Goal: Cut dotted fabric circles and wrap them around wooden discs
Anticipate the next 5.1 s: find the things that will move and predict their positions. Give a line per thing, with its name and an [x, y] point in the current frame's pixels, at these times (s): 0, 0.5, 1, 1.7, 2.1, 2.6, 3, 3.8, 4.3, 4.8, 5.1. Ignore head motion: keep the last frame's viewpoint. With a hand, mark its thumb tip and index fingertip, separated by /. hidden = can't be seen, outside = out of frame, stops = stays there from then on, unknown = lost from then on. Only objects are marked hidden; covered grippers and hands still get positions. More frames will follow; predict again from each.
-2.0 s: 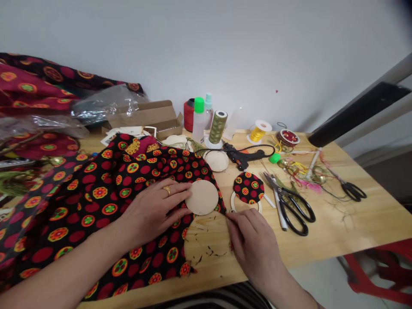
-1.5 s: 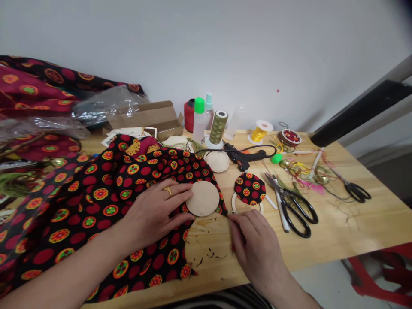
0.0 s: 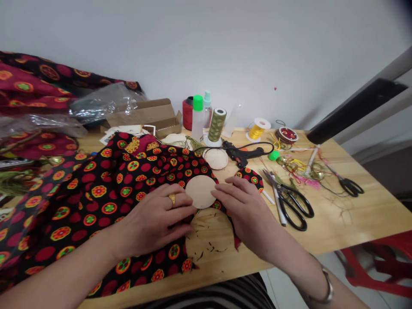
left hand: [188, 222]/[196, 213] [187, 234]/[199, 225] [187, 236]/[197, 231] [188, 237]/[197, 232] [187, 236]/[194, 233] [187, 219]/[186, 213] [184, 207]/[179, 209] [179, 204]/[181, 204] [180, 204]/[182, 203] [182, 212]/[202, 201] [196, 211]/[209, 201]
right hand: [229, 204]/[211, 197] [214, 204]/[201, 197] [209, 203]/[201, 193] [209, 201]/[203, 191] [211, 200]/[203, 192] [209, 205]/[202, 184] [210, 204]/[204, 180] stops

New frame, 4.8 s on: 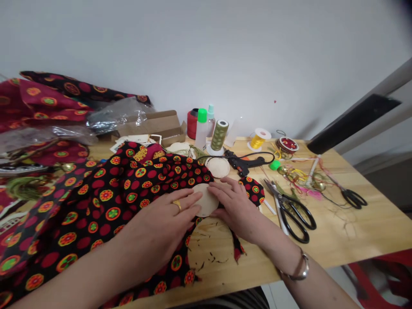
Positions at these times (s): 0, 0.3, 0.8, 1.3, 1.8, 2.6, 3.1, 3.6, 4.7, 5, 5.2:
large black scissors: [288, 209] [288, 209] [289, 208] [289, 207] [299, 200] stops
white marking pen: [281, 215] [281, 215] [281, 215] [281, 215] [281, 215] [321, 198] [229, 170] [213, 168] [205, 163] stops
left hand: [184, 221]/[204, 209] [198, 220]/[211, 210] [195, 216]/[209, 209] [193, 219]/[209, 210] [196, 218]/[208, 210] [197, 219]/[209, 210] [199, 219]/[209, 209] [200, 224]/[210, 209] [204, 222]/[209, 209] stops
right hand: [213, 211]/[206, 190] [212, 211]/[207, 189] [269, 198]/[264, 201] [295, 216]/[292, 202] [296, 209]/[286, 200] [291, 189]/[298, 195] [212, 173]/[218, 177] [200, 174]/[204, 177] stops

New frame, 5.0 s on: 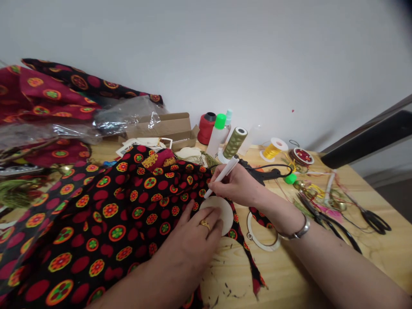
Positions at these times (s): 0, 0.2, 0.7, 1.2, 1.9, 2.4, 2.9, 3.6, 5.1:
white marking pen: [222, 176] [224, 175] [242, 173] [224, 178] [247, 179] [262, 197] [271, 202] [250, 188] [274, 235]
left hand: [220, 242]/[224, 225] [219, 241]/[223, 224] [219, 250]/[224, 225] [220, 243]/[224, 224] [212, 248]/[224, 225] [211, 244]/[223, 225] [206, 242]/[223, 226] stops
right hand: [213, 185]/[214, 190] [214, 184]/[217, 188] [229, 183]/[232, 185] [213, 188]/[214, 191] [232, 186]/[235, 190] [244, 200]/[246, 206] [247, 203]/[251, 209] [232, 190]/[233, 196] [252, 227]/[254, 238]

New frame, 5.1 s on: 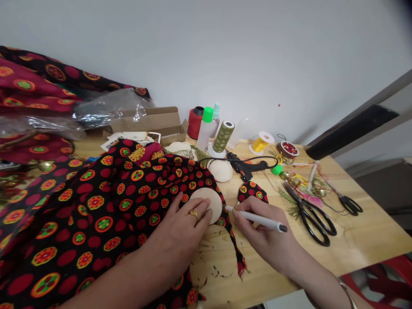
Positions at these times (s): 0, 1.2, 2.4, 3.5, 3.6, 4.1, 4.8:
white marking pen: [256, 219] [247, 191] [256, 207] [253, 215] [254, 213] [257, 201] [258, 195]
right hand: [237, 213]/[239, 224] [228, 190]/[229, 195] [236, 206]/[238, 214] [232, 217]/[236, 222] [234, 216]/[237, 220] [238, 204]/[242, 207] [241, 195]/[246, 198]

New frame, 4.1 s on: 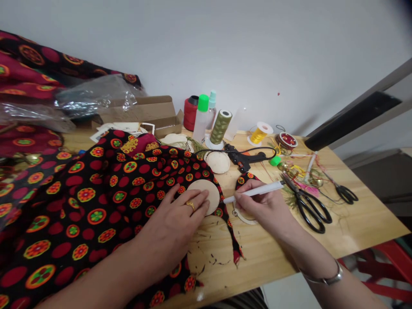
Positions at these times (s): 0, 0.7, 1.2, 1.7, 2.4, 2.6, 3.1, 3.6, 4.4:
white marking pen: [254, 191] [255, 185] [249, 203] [250, 199] [253, 184] [252, 182] [252, 184] [256, 205] [249, 208]
right hand: [234, 195]/[239, 197] [237, 185]/[243, 189] [227, 208]/[232, 212] [230, 203]/[235, 207] [233, 188]/[238, 189] [233, 184]/[238, 188] [233, 187]/[236, 190] [234, 206]/[236, 212] [228, 211]/[230, 216]

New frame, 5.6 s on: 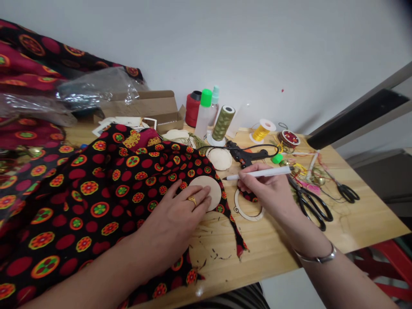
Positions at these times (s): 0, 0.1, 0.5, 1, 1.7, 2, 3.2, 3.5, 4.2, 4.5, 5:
white marking pen: [259, 173] [265, 175] [234, 209] [226, 213] [232, 207] [237, 205] [185, 174] [178, 175] [177, 157] [188, 154] [204, 151]
left hand: [191, 216]/[211, 202] [192, 216]/[212, 202] [190, 216]/[214, 200] [197, 214]/[210, 203] [218, 213]/[219, 196] [231, 223]/[221, 196] [237, 234]/[218, 209] [237, 233]/[216, 209] [240, 236]/[215, 200] stops
right hand: [239, 173]/[242, 178] [243, 173]/[243, 176] [224, 205]/[211, 202] [225, 213]/[214, 210] [218, 201]/[207, 201] [221, 198]/[208, 193] [178, 190]/[188, 195] [174, 191]/[188, 193] [175, 175]/[186, 177] [182, 168]/[189, 176] [189, 163]/[194, 169]

